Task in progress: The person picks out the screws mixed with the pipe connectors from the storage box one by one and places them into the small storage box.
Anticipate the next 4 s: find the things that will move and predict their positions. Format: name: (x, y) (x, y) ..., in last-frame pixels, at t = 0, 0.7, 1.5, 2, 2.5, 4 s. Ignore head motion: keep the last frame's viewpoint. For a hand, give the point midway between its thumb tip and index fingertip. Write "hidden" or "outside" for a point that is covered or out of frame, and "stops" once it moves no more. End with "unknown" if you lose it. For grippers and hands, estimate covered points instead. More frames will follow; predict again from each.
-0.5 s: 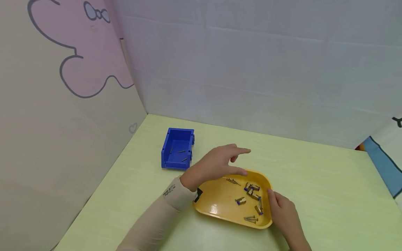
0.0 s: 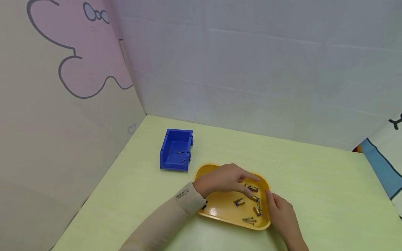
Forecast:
small dark metal screw: hidden hidden (236, 185) (235, 187) hidden (204, 138)
left hand: (257, 189) (241, 188) (226, 179) (230, 179) (233, 181) (204, 140)

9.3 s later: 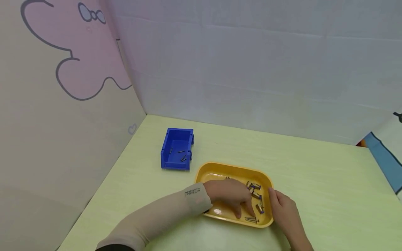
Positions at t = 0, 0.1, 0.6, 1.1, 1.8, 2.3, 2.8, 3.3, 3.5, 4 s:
small dark metal screw: (251, 218) (251, 218) (251, 218) (254, 219) (254, 217) (255, 217) (259, 201) (254, 185) (251, 173) (235, 150)
left hand: (247, 218) (248, 218) (248, 220) (250, 218) (249, 219) (248, 213) (252, 204) (249, 185) (246, 176) (230, 153)

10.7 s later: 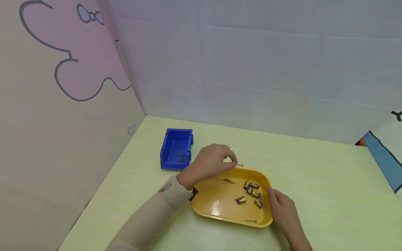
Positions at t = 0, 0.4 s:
small dark metal screw: (240, 165) (222, 146)
left hand: (235, 165) (217, 148)

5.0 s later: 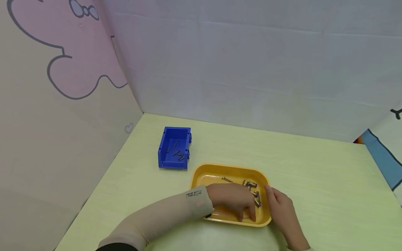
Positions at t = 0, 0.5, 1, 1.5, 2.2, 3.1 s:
small dark metal screw: (247, 219) (247, 215) (247, 218) (255, 209) (251, 173) (207, 142)
left hand: (247, 222) (247, 216) (247, 214) (254, 205) (247, 170) (204, 141)

